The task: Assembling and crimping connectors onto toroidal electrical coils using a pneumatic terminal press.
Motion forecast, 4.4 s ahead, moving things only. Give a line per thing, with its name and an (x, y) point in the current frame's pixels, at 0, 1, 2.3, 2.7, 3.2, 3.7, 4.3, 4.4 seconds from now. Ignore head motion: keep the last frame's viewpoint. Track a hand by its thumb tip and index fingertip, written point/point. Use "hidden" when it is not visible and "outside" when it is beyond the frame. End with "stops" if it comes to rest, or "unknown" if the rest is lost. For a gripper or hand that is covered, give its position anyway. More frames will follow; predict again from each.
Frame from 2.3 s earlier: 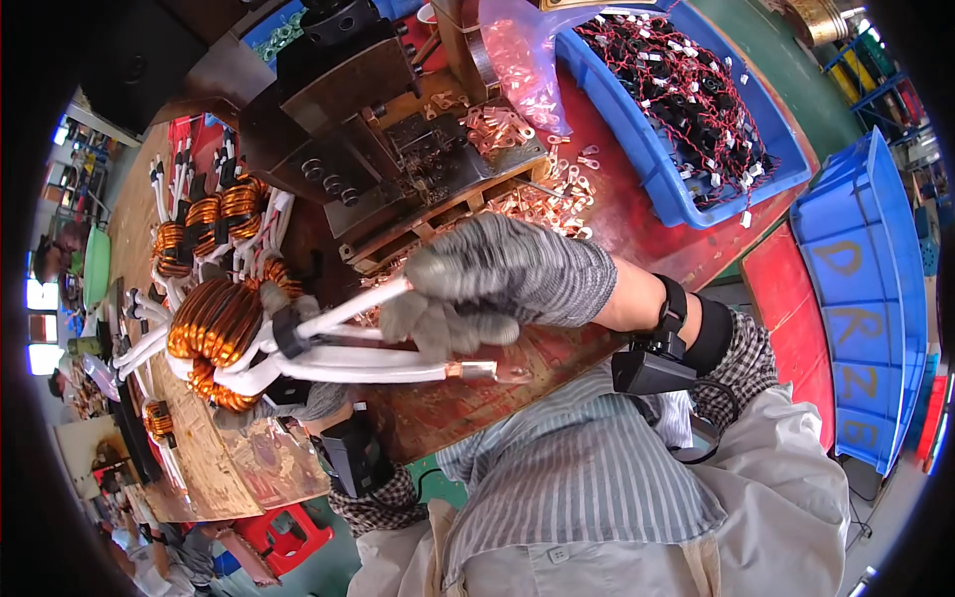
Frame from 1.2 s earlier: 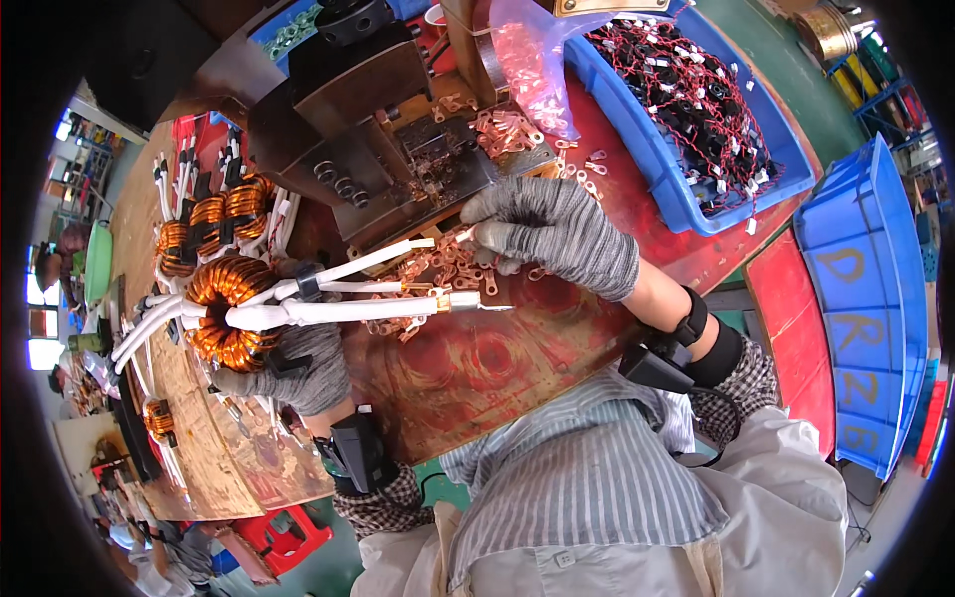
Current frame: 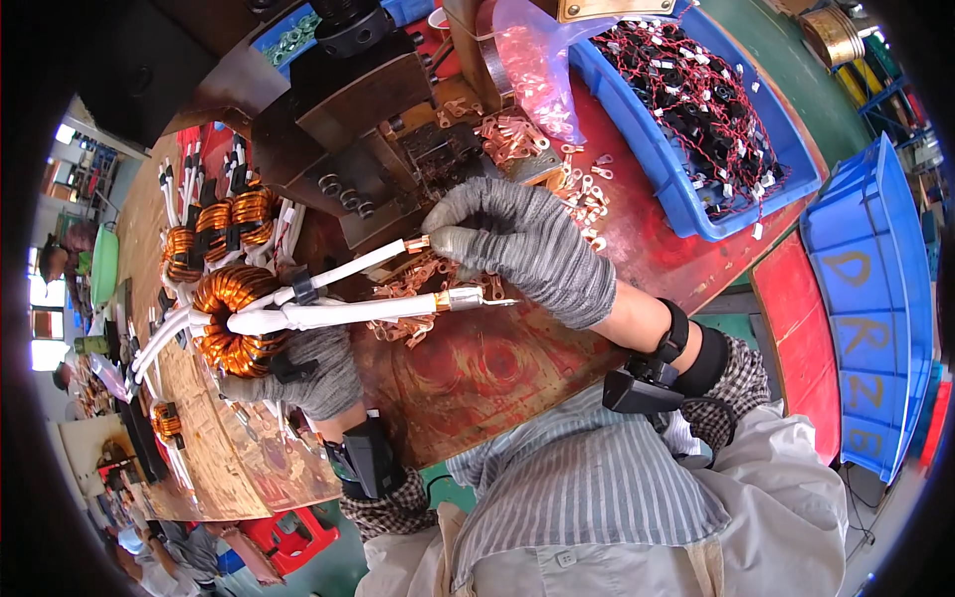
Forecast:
copper toroidal coil with white leads: (242, 319) (249, 306) (241, 327) (244, 345) (238, 375) (240, 370) (240, 341) (243, 332)
copper ring terminal: (419, 243) (411, 184) (438, 316) (489, 362) (474, 384) (473, 392) (476, 351) (477, 341)
left hand: (224, 396)/(251, 287) (232, 374)/(242, 287) (231, 390)/(247, 293) (247, 400)/(264, 304) (253, 403)/(270, 319) (253, 397)/(271, 324) (258, 373)/(278, 319) (262, 368)/(283, 316)
right hand: (446, 237)/(438, 227) (429, 167)/(429, 161) (481, 185)/(473, 197) (455, 290)/(453, 274) (484, 295)/(481, 273) (489, 315)/(478, 298) (472, 270)/(454, 260) (473, 262)/(455, 253)

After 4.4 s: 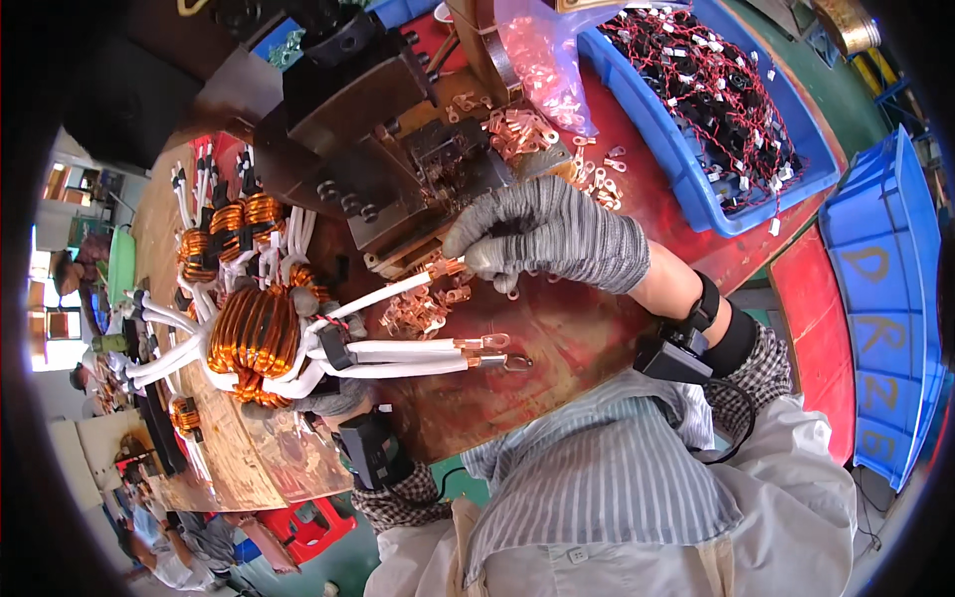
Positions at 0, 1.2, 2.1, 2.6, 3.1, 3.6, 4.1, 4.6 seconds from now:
copper toroidal coil with white leads: (254, 339) (234, 316) (278, 347) (232, 165) (269, 135) (269, 135) (269, 135) hidden
copper toroidal coil with white leads: (185, 413) (185, 413) (185, 413) (185, 413) (185, 413) (184, 444) (204, 509) (244, 455)
copper ring terminal: (488, 342) (423, 255) hidden hidden hidden hidden hidden hidden
copper ring terminal: (446, 267) (413, 186) hidden hidden hidden hidden hidden hidden
left hand: (273, 373)/(293, 321) (226, 359)/(245, 274) (246, 433)/(236, 326) (212, 423)/(199, 337) (213, 449)/(189, 451) (204, 460)/(209, 460) (306, 557)/(286, 524) unknown
right hand: (478, 266)/(460, 257) (432, 172)/(430, 162) (407, 395)/(359, 284) (268, 331)/(269, 326) (331, 375)/(347, 372) (459, 386)/(463, 382) (310, 523)/(286, 495) (336, 465)/(317, 408)

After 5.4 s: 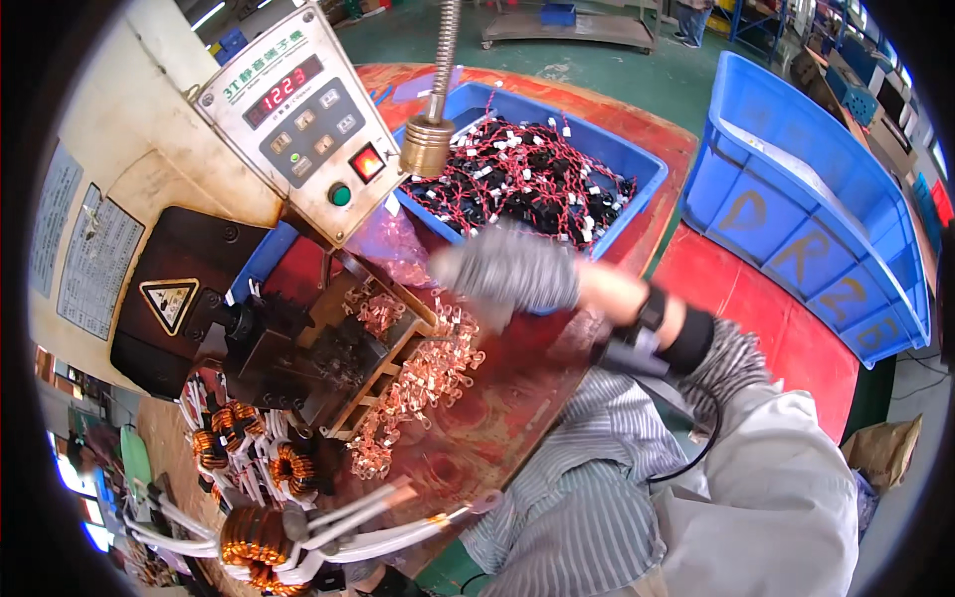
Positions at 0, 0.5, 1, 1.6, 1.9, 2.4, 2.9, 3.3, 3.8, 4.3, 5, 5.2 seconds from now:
copper toroidal coil with white leads: hidden hidden hidden hidden hidden (281, 488) (312, 490) (305, 508) (269, 488) (264, 481) (259, 470) (259, 468)
black ring sensor with red-black wire: hidden hidden (573, 265) (413, 433) (412, 430) (397, 425) (329, 463) (324, 464) (319, 464) (301, 466) (300, 444) (291, 438)
copper ring terminal: hidden hidden hidden hidden hidden hidden hidden hidden hidden (379, 419) (354, 396) (344, 385)
right hand: (441, 273)/(472, 302) (507, 210)/(483, 212) (601, 245)/(539, 226) (434, 444)/(407, 415) (435, 444)/(405, 412) (413, 435)/(389, 407) (344, 474)/(347, 452) (362, 429)/(366, 413) (430, 414)/(426, 397) (389, 416)/(377, 412) (356, 379)/(353, 376) (351, 370)/(350, 363)

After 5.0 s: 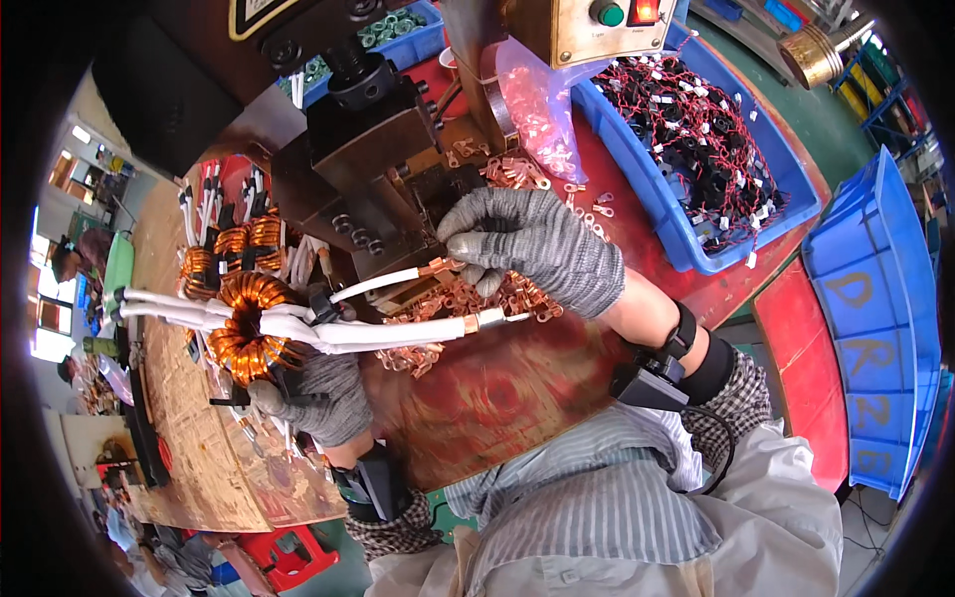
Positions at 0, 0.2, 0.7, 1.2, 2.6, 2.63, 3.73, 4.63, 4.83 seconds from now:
copper toroidal coil with white leads: (257, 325) (258, 324) (266, 319) (260, 319) (279, 379) (270, 387) (247, 376) (260, 341) (264, 336)
black ring sensor with red-black wire: (322, 304) (316, 293) hidden hidden (347, 376) (339, 383) (307, 376) (311, 320) (309, 316)
copper ring terminal: (440, 266) (427, 246) (420, 224) (416, 218) (512, 375) (505, 372) (462, 369) (434, 283) (429, 280)
copper ring terminal: hidden hidden hidden hidden hidden hidden (446, 294) (420, 230) (418, 225)
left hand: (238, 405)/(264, 305) (252, 386)/(257, 301) (249, 362)/(259, 290) (247, 361)/(259, 296) (292, 461)/(311, 322) (286, 463)/(301, 324) (257, 439)/(263, 331) (230, 403)/(264, 305) (231, 402)/(265, 305)
right hand: (458, 243)/(446, 239) (449, 230)/(447, 221) (433, 210)/(429, 201) (433, 208)/(431, 194) (468, 320)/(469, 309) (476, 306)/(479, 294) (462, 295)/(448, 286) (438, 220)/(427, 211) (436, 216)/(425, 210)

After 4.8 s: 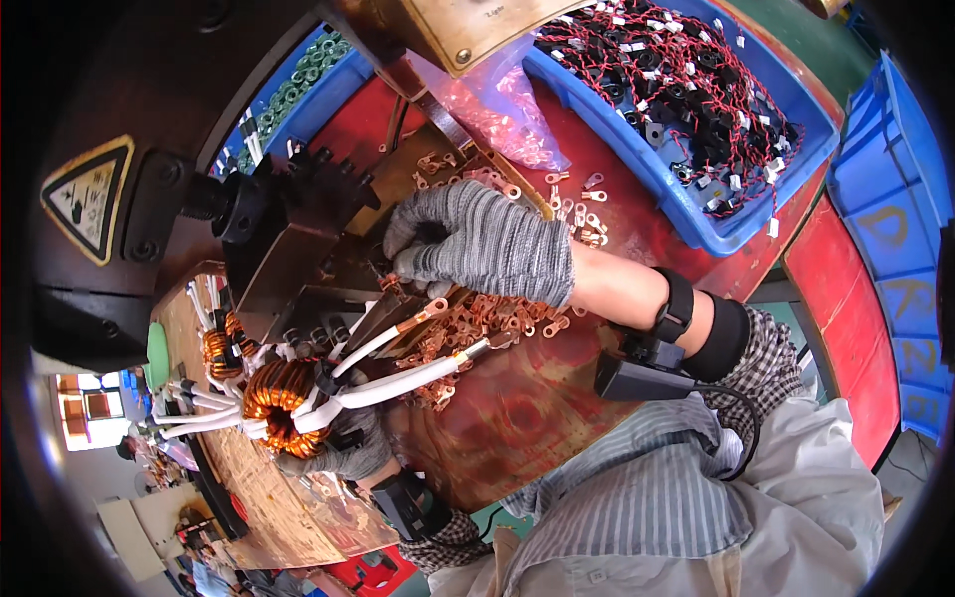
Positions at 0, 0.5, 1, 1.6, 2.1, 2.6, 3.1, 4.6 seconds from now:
copper toroidal coil with white leads: (289, 404) (285, 409) (286, 408) (287, 408) (299, 421) (283, 510) (295, 586) (275, 472)
black ring sensor with red-black wire: (325, 375) (320, 379) (322, 379) (323, 378) (323, 414) (326, 466) hidden hidden
copper ring terminal: (433, 309) (424, 307) (423, 307) (422, 307) (427, 338) (373, 394) hidden hidden
left hand: (276, 469)/(283, 376) (275, 470)/(281, 377) (275, 462)/(286, 377) (275, 467)/(273, 379) (309, 442)/(295, 391) (292, 568)/(255, 479) (311, 567)/outside (312, 528)/(268, 449)
right hand: (403, 268)/(394, 259) (402, 257)/(397, 247) (404, 260)/(399, 243) (420, 219)/(423, 207) (444, 167)/(440, 165) (507, 361)/(492, 326) (429, 562)/(334, 578) (523, 399)/(529, 409)

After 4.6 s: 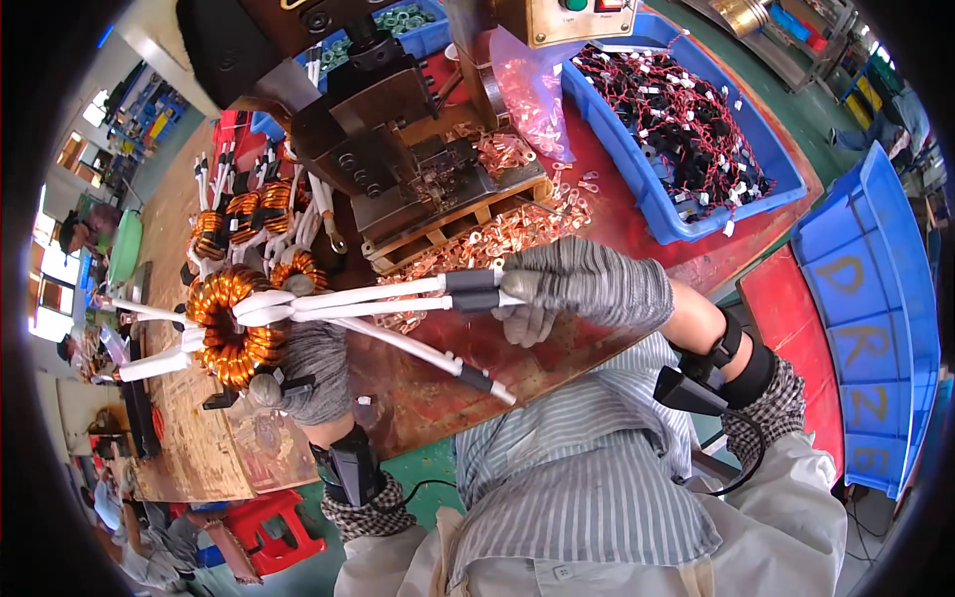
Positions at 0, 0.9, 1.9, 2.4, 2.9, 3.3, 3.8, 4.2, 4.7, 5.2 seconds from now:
copper toroidal coil with white leads: (236, 325) (229, 317) (228, 311) (207, 327) (223, 328) (224, 326) (229, 317) stops
copper ring terminal: hidden hidden hidden hidden hidden (446, 240) (439, 215) (422, 191) (418, 178) (402, 199)
left hand: (248, 399)/(239, 302) (226, 388)/(224, 302) (222, 374)/(223, 292) (216, 375)/(217, 304) (231, 346)/(233, 304) (230, 357)/(233, 303) (226, 372)/(227, 301) (223, 358)/(228, 297) (222, 346)/(232, 290) (222, 349)/(229, 287)
right hand: (513, 282)/(507, 314) (502, 303)/(515, 250) (480, 389)/(468, 358) (529, 285)/(517, 271) (501, 262)/(494, 248) (469, 235)/(454, 228) (462, 210)/(447, 208) (446, 179)/(436, 171) (432, 170)/(422, 165) (444, 153)/(444, 148)

